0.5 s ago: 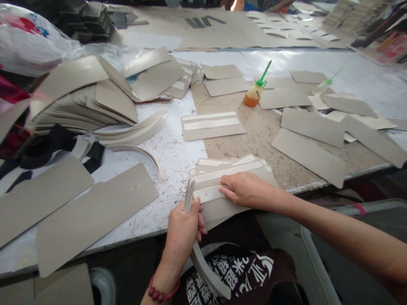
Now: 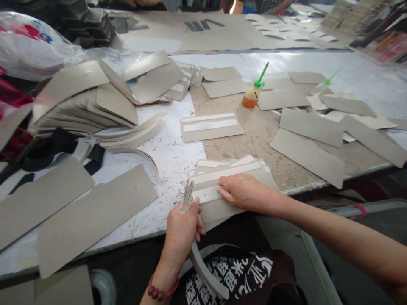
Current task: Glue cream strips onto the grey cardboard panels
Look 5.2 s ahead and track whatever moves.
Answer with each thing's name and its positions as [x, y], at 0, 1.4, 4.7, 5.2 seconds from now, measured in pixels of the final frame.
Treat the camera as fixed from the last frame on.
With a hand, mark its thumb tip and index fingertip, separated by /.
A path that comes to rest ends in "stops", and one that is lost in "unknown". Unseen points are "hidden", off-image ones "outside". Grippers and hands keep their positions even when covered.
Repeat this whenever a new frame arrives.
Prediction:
bundle of cream strips: [192, 239] [205, 234] hidden [211, 219]
left hand: [199, 196]/[200, 209] [203, 223]/[211, 205] unknown
right hand: [220, 190]/[225, 192] [212, 193]/[216, 194] [250, 170]/[255, 152] [214, 181]/[212, 155]

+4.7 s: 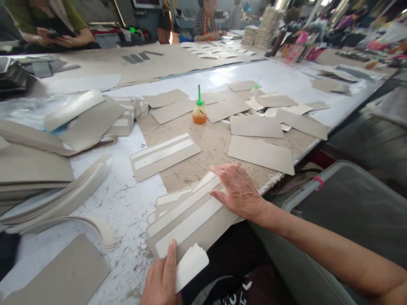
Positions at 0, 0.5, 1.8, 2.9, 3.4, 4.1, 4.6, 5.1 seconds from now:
bundle of cream strips: hidden [183, 271] outside [145, 290] [133, 297] [142, 297] [141, 285] [144, 288]
grey cardboard panel with strips: [194, 222] [194, 222] [189, 213] [197, 161] [193, 237] [201, 228] [198, 225] [196, 227]
wide cream strip: [193, 222] [194, 221] hidden hidden [186, 232] [199, 222] [199, 218] [197, 221]
right hand: [210, 193]/[211, 171] [176, 221]/[166, 193] [195, 222]/[196, 221] [199, 157]/[210, 168] [212, 223]/[208, 211] [228, 195]/[229, 183] [231, 194]/[233, 183] [227, 191]/[226, 181]

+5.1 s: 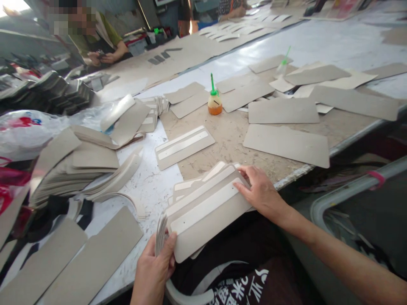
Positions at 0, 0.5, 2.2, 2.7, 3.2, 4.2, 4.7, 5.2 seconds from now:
bundle of cream strips: [163, 250] [163, 236] hidden hidden [156, 206] [150, 232] [148, 237] hidden
grey cardboard panel with strips: [207, 212] [204, 209] [196, 194] [196, 193] [196, 191] [192, 198] [175, 200] [176, 201]
wide cream strip: [207, 207] [203, 202] [195, 189] [195, 187] [194, 185] [189, 192] [184, 195] [180, 199]
stack of grey panels with strips: [200, 199] [200, 199] [200, 199] [200, 199] [200, 199] [199, 215] [180, 207] [182, 210]
right hand: [237, 182]/[237, 171] [230, 175]/[235, 165] [223, 166]/[224, 158] [153, 141]/[155, 124] [167, 136]/[169, 126] [216, 170]/[220, 148] [203, 199]/[197, 191] [207, 207]/[205, 201]

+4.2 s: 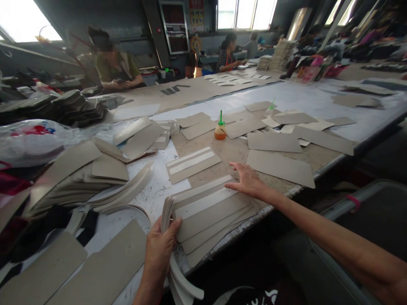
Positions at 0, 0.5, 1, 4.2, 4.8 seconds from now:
grey cardboard panel with strips: [209, 209] [197, 209] [201, 210] [191, 162] [191, 162]
wide cream strip: [207, 202] [204, 206] [201, 209] hidden [189, 160]
stack of grey panels with strips: [215, 225] [203, 215] [206, 220] [193, 166] [193, 166]
grey cardboard panel: [64, 168] [64, 168] [64, 168] [64, 168] [51, 182]
left hand: [182, 216]/[175, 220] [182, 238]/[177, 233] unknown
right hand: [226, 186]/[229, 167] [220, 208]/[213, 203] [223, 217]/[220, 212] [101, 157]/[108, 161] [73, 172]/[80, 166]

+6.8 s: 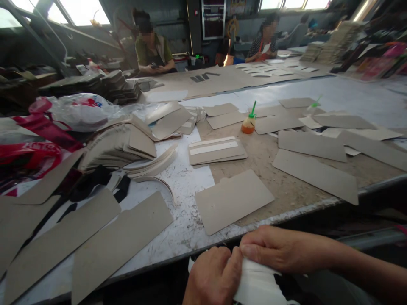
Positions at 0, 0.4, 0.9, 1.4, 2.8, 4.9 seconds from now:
bundle of cream strips: [251, 280] [220, 258] [199, 245] [234, 273] [209, 219] hidden
narrow cream strip: hidden hidden [229, 217] [242, 228] [219, 186] [219, 188]
left hand: [238, 273]/[242, 248] [206, 257]/[211, 239] [214, 251]/[211, 237] [226, 280]/[213, 290] [194, 218]/[203, 203] unknown
right hand: [245, 251]/[257, 271] [240, 239]/[257, 251] [228, 211]/[227, 219] [257, 200]/[258, 191] [209, 189]/[214, 191] [247, 171]/[250, 174]

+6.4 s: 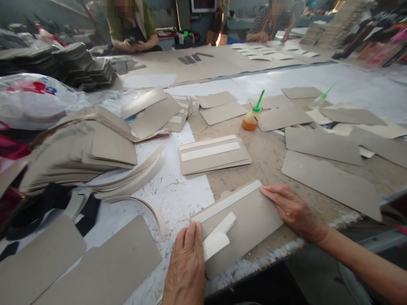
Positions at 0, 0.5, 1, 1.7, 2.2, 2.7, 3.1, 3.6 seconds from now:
bundle of cream strips: [213, 243] [212, 243] [210, 242] [205, 274] [194, 295] [166, 286] [144, 279] outside
narrow cream strip: [227, 202] [226, 201] [226, 203] [225, 210] [222, 218] stops
wide cream strip: [141, 202] [141, 202] [141, 202] [141, 202] [141, 202] [138, 205] [166, 179] [185, 284]
wide cream strip: hidden hidden hidden hidden hidden [124, 209] [141, 203] [141, 203]
left hand: [185, 255]/[201, 225] [186, 249]/[202, 225] [185, 246]/[201, 225] [177, 288]/[194, 254] outside/[182, 276] unknown
right hand: [275, 198]/[260, 190] [275, 198]/[260, 189] [269, 196]/[256, 184] [271, 198]/[257, 186] [228, 195]/[222, 189] [153, 204]/[158, 203] [171, 177]/[177, 186] [224, 268]/[204, 256]

